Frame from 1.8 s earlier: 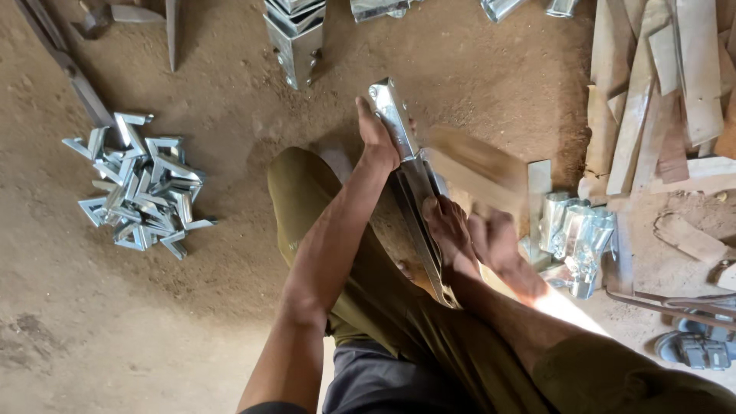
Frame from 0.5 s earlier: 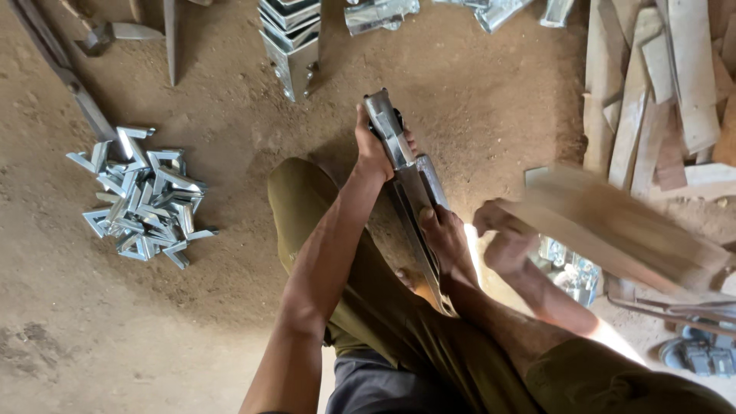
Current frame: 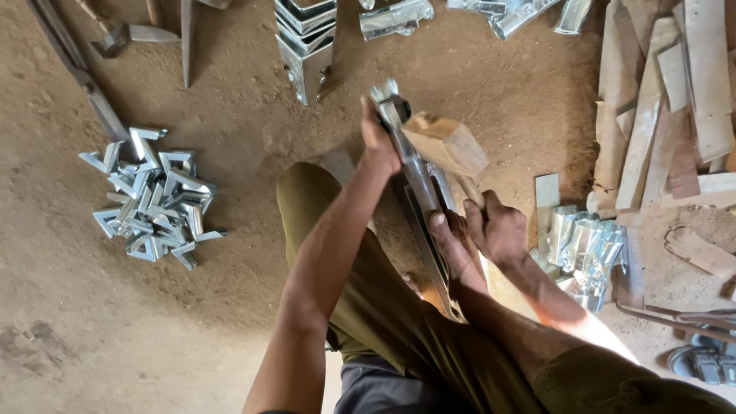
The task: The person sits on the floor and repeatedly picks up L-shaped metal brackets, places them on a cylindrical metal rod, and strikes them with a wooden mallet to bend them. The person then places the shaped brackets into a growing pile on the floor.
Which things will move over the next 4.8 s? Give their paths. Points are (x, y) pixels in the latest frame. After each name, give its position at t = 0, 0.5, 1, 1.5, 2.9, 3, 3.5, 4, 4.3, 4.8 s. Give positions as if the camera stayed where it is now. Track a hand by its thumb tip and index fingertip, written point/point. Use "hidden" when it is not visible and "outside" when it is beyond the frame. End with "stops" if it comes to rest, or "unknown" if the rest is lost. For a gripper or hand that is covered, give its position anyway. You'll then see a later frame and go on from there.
wooden mallet: (445, 144) (466, 174) (486, 157) (480, 126) (440, 100) (484, 92) (484, 119) (484, 107) (507, 148) (511, 153)
shiny metal bracket: (391, 113) (454, 156) (544, 217) stops
shiny metal bracket: hidden hidden (346, 132) (411, 153) (399, 154) (400, 151) (402, 134) (406, 139) (391, 120) (404, 139)
left hand: (354, 90)/(402, 93) (424, 86)/(392, 54) (350, 121)/(298, 80) (364, 97)/(381, 130) (342, 80)/(393, 94) (342, 78)/(395, 91) (351, 68)/(421, 79) (388, 95)/(381, 100) (404, 95)/(384, 104) (417, 184)/(407, 130)
right hand: (473, 202)/(480, 212) (482, 226)/(494, 231) (491, 221)/(493, 236) (507, 195)/(501, 196) (472, 170)/(475, 182) (489, 169)/(482, 180) (486, 170)/(480, 182) (485, 175)/(482, 198) (508, 209)/(502, 231) (514, 217)/(509, 238)

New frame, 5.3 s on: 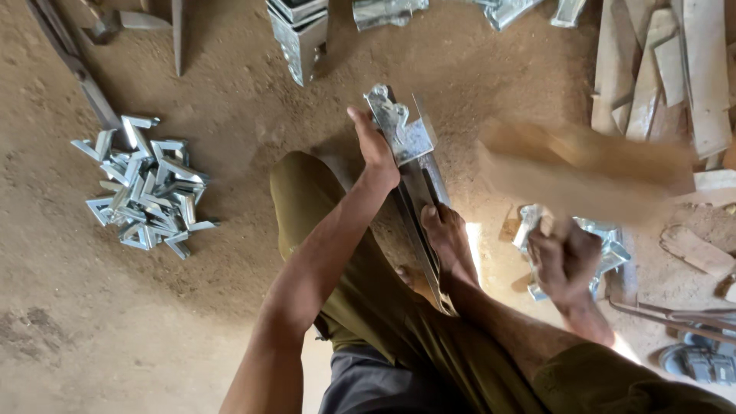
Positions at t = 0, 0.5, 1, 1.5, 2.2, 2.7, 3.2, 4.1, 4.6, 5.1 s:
wooden mallet: (584, 170) (600, 208) (488, 115) (501, 133) (634, 167) (475, 151) (649, 239) (503, 170) (463, 151) (496, 138)
shiny metal bracket: (400, 124) (399, 128) (397, 124) (397, 127) (399, 121) (396, 124) (398, 124) (526, 189) (547, 152) (547, 152)
shiny metal bracket: hidden hidden hidden hidden hidden hidden hidden hidden (292, 61) (298, 82)
shiny metal bracket: hidden hidden hidden hidden hidden hidden hidden hidden (290, 71) (295, 92)
stack of nested metal brackets: (298, 37) (298, 37) (298, 37) (298, 37) (298, 37) (298, 37) (298, 37) (298, 37) (297, 14) (304, 8)
left hand: (349, 105)/(369, 108) (352, 106)/(388, 116) (357, 98)/(415, 108) (355, 110)/(405, 110) (365, 105)/(410, 114) (365, 98)/(405, 105) (358, 102)/(411, 124) (481, 109)/(484, 59) (315, 63)/(241, 24) (315, 96)/(262, 55)
right hand: (499, 209)/(486, 222) (518, 217)/(509, 221) (487, 195)/(482, 210) (495, 191)/(491, 208) (537, 229)/(526, 231) (486, 215)/(492, 224) (507, 222)/(500, 228) (474, 217)/(484, 222) (476, 212)/(488, 225) (505, 212)/(494, 220)

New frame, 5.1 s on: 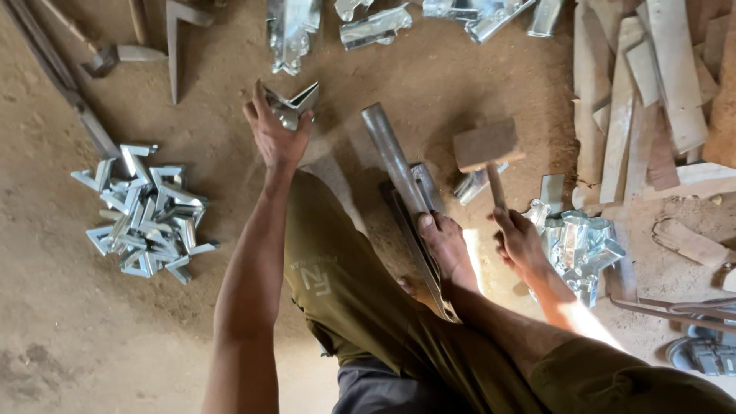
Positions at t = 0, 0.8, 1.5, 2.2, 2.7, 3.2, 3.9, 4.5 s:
wooden mallet: (486, 145) (391, 132) (442, 111) (489, 89) (544, 146) (441, 91) (497, 155) (502, 142)
shiny metal bracket: (291, 103) (299, 120) (373, 168) (392, 163) (389, 160) (391, 142) (353, 85) (392, 133)
shiny metal bracket: (289, 113) (298, 130) (302, 109) stops
left hand: (309, 115)/(256, 79) (311, 134)/(268, 100) (363, 152)/(333, 120) (332, 104)/(366, 122) (336, 93)/(391, 99) (343, 80)/(408, 91) (403, 133)/(383, 100) (347, 119)/(351, 126)
right hand: (501, 216)/(491, 225) (452, 206)/(449, 197) (460, 181)/(461, 187) (497, 173)/(489, 190) (483, 177)/(490, 178) (465, 164)/(461, 182) (499, 214)/(494, 235) (510, 211)/(505, 228)

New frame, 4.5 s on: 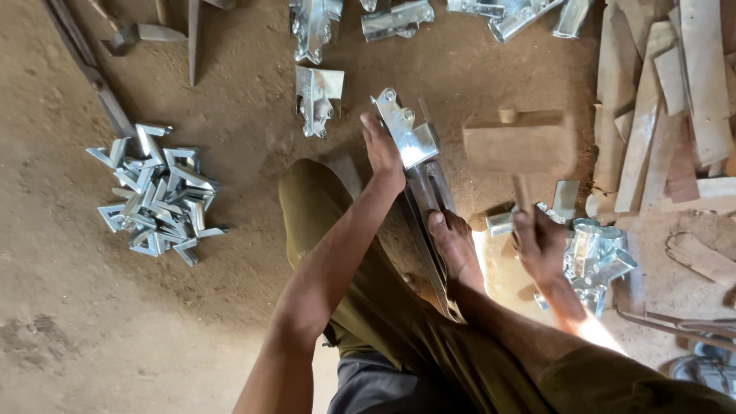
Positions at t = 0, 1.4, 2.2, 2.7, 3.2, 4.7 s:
wooden mallet: (517, 144) (490, 120) (512, 131) (481, 158) (694, 188) (467, 158)
shiny metal bracket: (406, 129) (393, 129) (395, 127) (398, 130) (397, 123) (554, 202)
shiny metal bracket: (317, 98) (317, 98) (317, 98) (317, 98) (317, 98) (328, 117)
left hand: (362, 112)/(365, 119) (364, 113)/(410, 117) (365, 108)/(394, 113) (365, 109)/(405, 116) (367, 102)/(421, 107) (326, 120)/(323, 115)
right hand: (521, 214)/(514, 231) (487, 191)/(483, 209) (505, 212)/(500, 216) (492, 218)/(494, 218) (575, 243)/(552, 244) (481, 224)/(491, 234)

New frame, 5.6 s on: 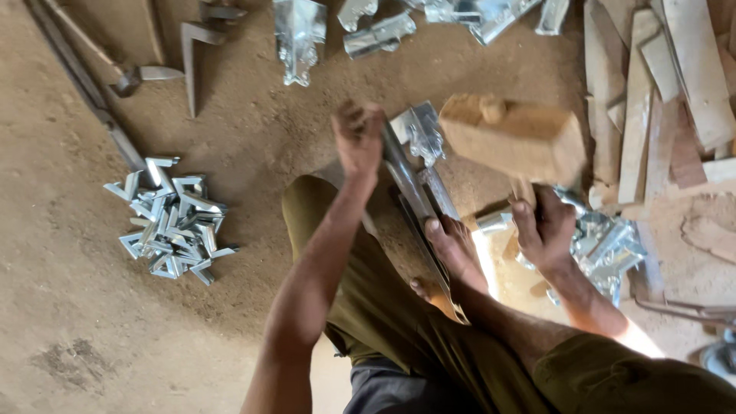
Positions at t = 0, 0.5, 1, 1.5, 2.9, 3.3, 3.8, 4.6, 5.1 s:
wooden mallet: (512, 138) (508, 152) (501, 150) (476, 111) (553, 151) (435, 124) (504, 149) (672, 280) (451, 164)
shiny metal bracket: (419, 131) (419, 131) (408, 164) (408, 157) (394, 147) (390, 151) (354, 93) (397, 136) (386, 136)
left hand: (373, 106)/(355, 97) (435, 77)/(400, 96) (394, 127)/(400, 125) (342, 107)/(364, 115) (339, 89)/(404, 95) (339, 91)/(405, 90) (388, 118)/(386, 92) (350, 127)/(365, 135) (353, 121)/(394, 117)
right hand: (519, 200)/(519, 207) (502, 217)/(505, 226) (502, 215)/(505, 228) (501, 199)/(499, 203) (482, 169)/(472, 180) (474, 159)/(473, 180) (508, 207)/(505, 230) (446, 227)/(447, 221) (494, 213)/(491, 227)

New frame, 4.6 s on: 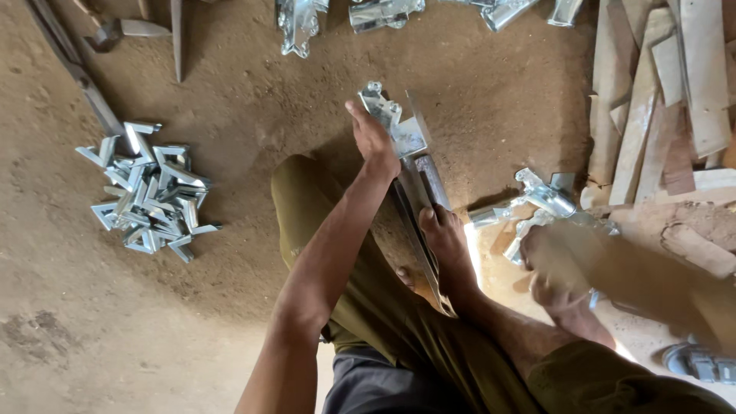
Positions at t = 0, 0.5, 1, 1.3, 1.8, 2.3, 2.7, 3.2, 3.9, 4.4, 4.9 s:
wooden mallet: (655, 282) (447, 154) (530, 126) (488, 116) (526, 189) (657, 230) (590, 152) (482, 155) (498, 134) (682, 202) (509, 181)
left hand: (347, 106)/(361, 116) (350, 101)/(392, 101) (359, 93)/(411, 100) (353, 105)/(397, 103) (349, 100)/(397, 105) (348, 108)/(392, 113) (346, 109)/(377, 124) (339, 106)/(381, 116) (352, 108)/(396, 109) (359, 97)/(415, 111) (356, 98)/(410, 108)
right hand: (439, 217)/(440, 211) (487, 206)/(482, 220) (482, 181)/(474, 199) (485, 179)/(481, 198) (483, 217)/(479, 229) (481, 211)/(468, 222) (504, 196)/(480, 205) (487, 216)/(487, 223) (494, 206)/(490, 210) (571, 239)/(532, 236) (471, 193)/(477, 207)

